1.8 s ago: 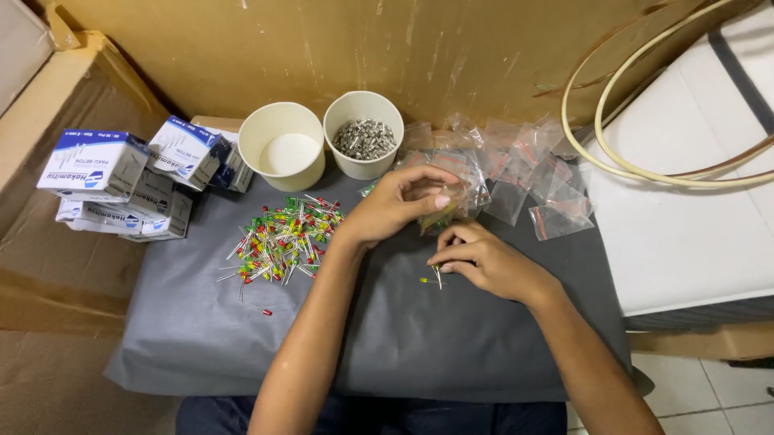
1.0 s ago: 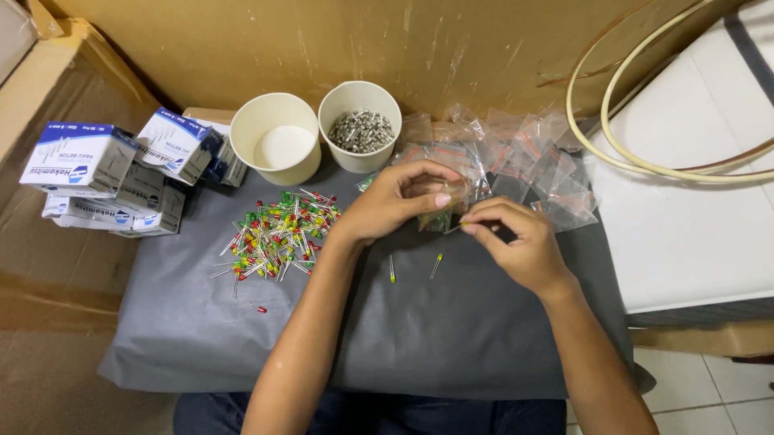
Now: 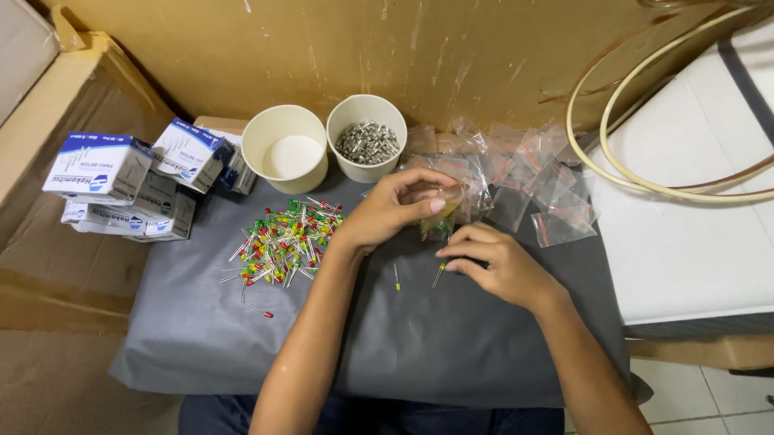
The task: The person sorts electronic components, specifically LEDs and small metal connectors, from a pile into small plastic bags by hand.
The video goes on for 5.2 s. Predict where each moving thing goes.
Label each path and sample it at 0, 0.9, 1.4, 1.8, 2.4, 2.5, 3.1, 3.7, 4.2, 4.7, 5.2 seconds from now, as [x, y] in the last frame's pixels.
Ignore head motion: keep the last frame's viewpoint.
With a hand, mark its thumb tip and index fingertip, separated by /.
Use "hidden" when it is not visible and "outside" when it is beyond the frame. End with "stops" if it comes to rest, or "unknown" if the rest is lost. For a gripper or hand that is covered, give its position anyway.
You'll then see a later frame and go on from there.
small clear zip bag: [443, 210] [460, 228] [459, 230] [438, 210] [437, 208] [441, 212] [467, 230] [464, 214] [470, 214] [470, 216] [470, 225]
yellow LED: [439, 273] [481, 222] [479, 224] [449, 194] [443, 195] [447, 200] hidden hidden hidden hidden hidden
yellow LED: [397, 280] [397, 280] [397, 280] [397, 280] [435, 257] [441, 253] [484, 227] hidden hidden hidden hidden
left hand: [441, 204]/[450, 180] [463, 238]/[473, 212] [463, 241]/[473, 216] [440, 208]/[450, 183] [436, 208]/[448, 183] [438, 212]/[450, 186] [460, 243]/[476, 218] [459, 196]/[481, 189] [458, 193]/[484, 187] [474, 214]/[481, 198] [470, 215]/[473, 211]
right hand: [448, 265]/[443, 255] [490, 221]/[486, 219] [484, 219]/[486, 218] [472, 231]/[475, 225] [413, 281]/[414, 282] [424, 270]/[422, 273] [484, 224]/[489, 221] [483, 214]/[504, 195] [490, 209]/[496, 208] [489, 208]/[494, 210] [482, 211]/[485, 212]

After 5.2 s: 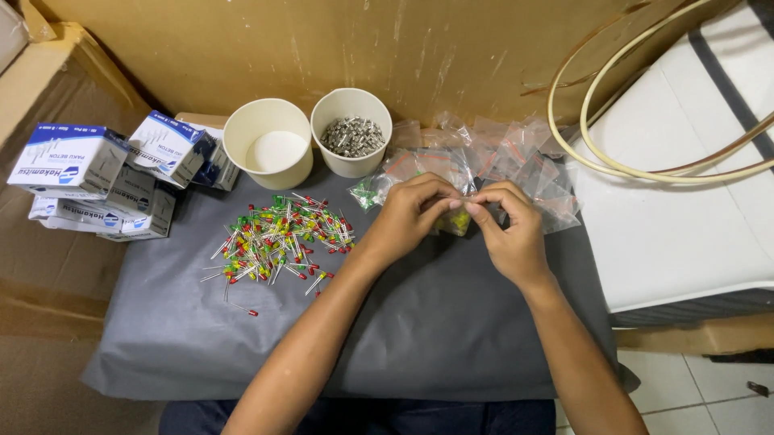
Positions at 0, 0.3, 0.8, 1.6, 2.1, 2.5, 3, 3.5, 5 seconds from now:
small clear zip bag: [456, 215] [458, 217] [457, 212] [465, 209] [451, 187] [442, 181] stops
left hand: [456, 206]/[458, 202] [459, 209]/[461, 206] [458, 202]/[462, 179] [458, 210]/[458, 197] [444, 195]/[420, 159] [437, 197]/[440, 175] [437, 193]/[440, 173] [439, 191]/[442, 169] [309, 254]/[312, 244]
right hand: [467, 202]/[470, 202] [469, 203]/[473, 204] [467, 205]/[469, 205] [479, 194]/[479, 189] [462, 195]/[469, 193] [447, 199]/[451, 182] [453, 202]/[457, 176] [460, 198]/[468, 174] [342, 246]/[335, 239]

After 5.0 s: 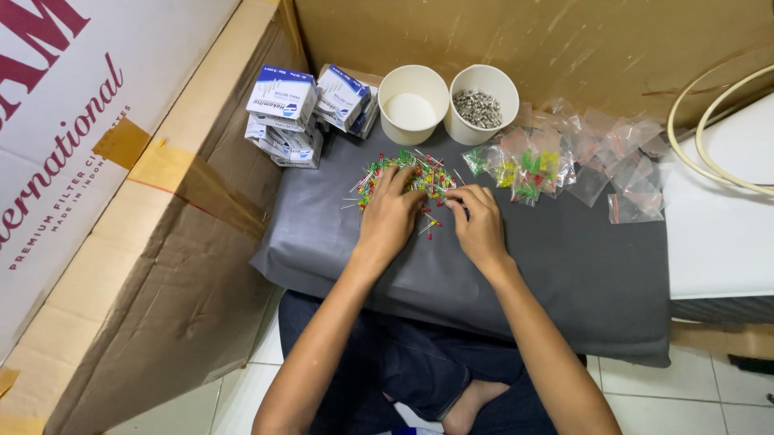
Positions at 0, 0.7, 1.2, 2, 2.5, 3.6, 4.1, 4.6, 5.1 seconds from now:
red LED: hidden hidden hidden [440, 208] [437, 206] [531, 227] [530, 222] [525, 229] [523, 230]
left hand: [420, 204]/[424, 196] [421, 203]/[423, 200] [427, 194]/[423, 192] [422, 213]/[418, 204] [428, 206]/[420, 201] [521, 223]/[512, 219] [513, 229]/[515, 221] [509, 227]/[511, 220] [509, 234]/[509, 224]
right hand: [449, 202]/[445, 196] [447, 202]/[444, 202] [452, 200]/[451, 199] [447, 205]/[445, 204] [446, 206]/[445, 203] [546, 232]/[547, 231] [542, 226]/[541, 222] [536, 237]/[531, 225] [535, 238]/[528, 227]

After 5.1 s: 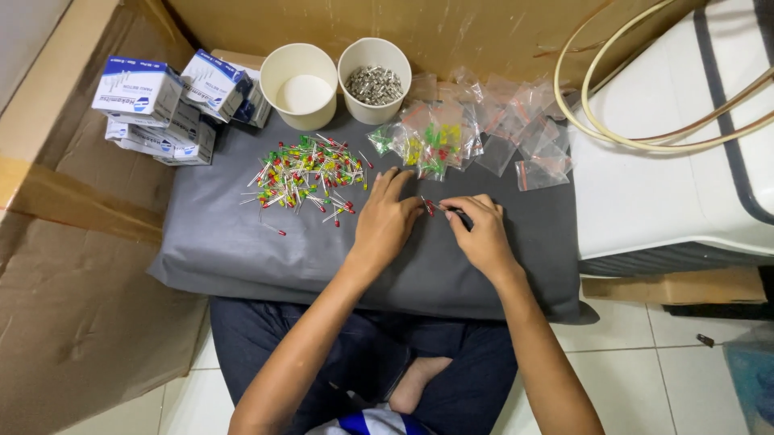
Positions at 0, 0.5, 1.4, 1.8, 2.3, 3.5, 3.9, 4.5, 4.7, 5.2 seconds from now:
red LED: hidden hidden [347, 206] [342, 211] [354, 208] [443, 202] [435, 209] stops
left hand: [420, 214]/[419, 204] [423, 209]/[427, 201] [330, 226]/[322, 212] [323, 214]/[321, 207] [338, 211]/[340, 206] [393, 199]/[401, 201] [420, 209]/[427, 214] [414, 211]/[418, 191] [414, 210]/[417, 197] [413, 211]/[420, 198]
right hand: [447, 214]/[438, 204] [442, 217]/[437, 204] [357, 217]/[352, 201] [347, 215]/[349, 209] [360, 207]/[359, 204] [442, 207]/[446, 199] [437, 219]/[444, 211] [444, 216]/[444, 207] stops

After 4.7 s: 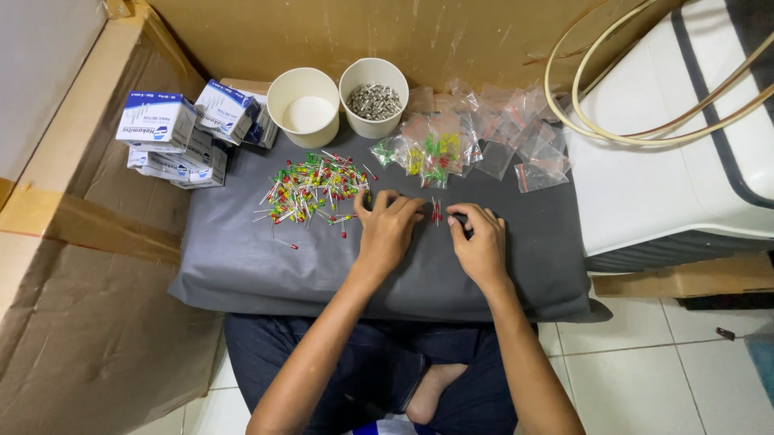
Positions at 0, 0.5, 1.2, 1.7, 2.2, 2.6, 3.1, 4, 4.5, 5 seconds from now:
red LED: hidden hidden hidden hidden hidden [345, 198] [348, 196] [365, 199] [442, 200] [441, 211]
left hand: [422, 216]/[424, 203] [422, 217]/[427, 204] [400, 215]/[406, 202] [330, 216]/[327, 209] [333, 211]/[330, 207] [327, 206]/[326, 205] [323, 211]/[325, 203] [326, 203]/[322, 202] [387, 215]/[378, 213] [431, 217]/[421, 215]
right hand: [452, 220]/[449, 213] [451, 221]/[446, 212] [430, 209]/[427, 197] [349, 216]/[342, 207] [346, 209]/[348, 206] [349, 205]/[348, 201] [351, 205]/[346, 203] [366, 207]/[361, 198] [445, 211]/[445, 201] [449, 222]/[453, 212]

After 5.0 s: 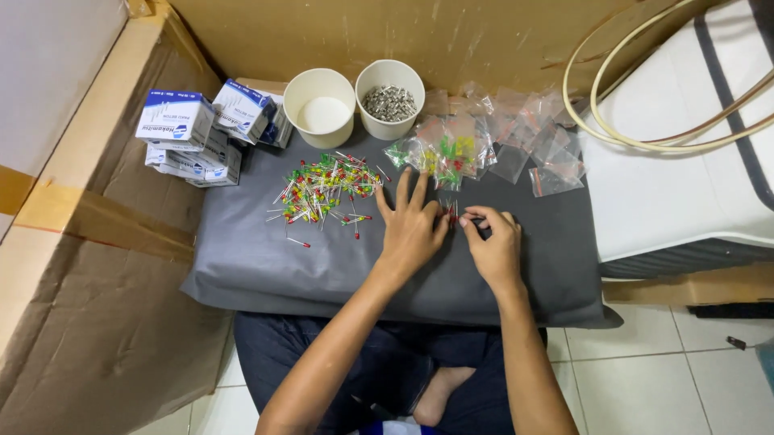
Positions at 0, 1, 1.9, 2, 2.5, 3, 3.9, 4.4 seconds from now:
red LED: hidden hidden hidden hidden hidden [341, 214] [366, 223] [403, 206]
left hand: [446, 218]/[435, 216] [347, 220]/[341, 210] [291, 225]/[286, 217] [292, 224]/[284, 214] [296, 227]/[292, 219] [298, 218]/[290, 216] [328, 225]/[317, 214] [356, 214]/[350, 208]
right hand: [463, 224]/[468, 213] [386, 214]/[384, 203] [334, 215]/[328, 208] [333, 213]/[327, 204] [337, 208]/[327, 207] [346, 215]/[340, 213] [367, 226]/[361, 220] [405, 214]/[404, 211]

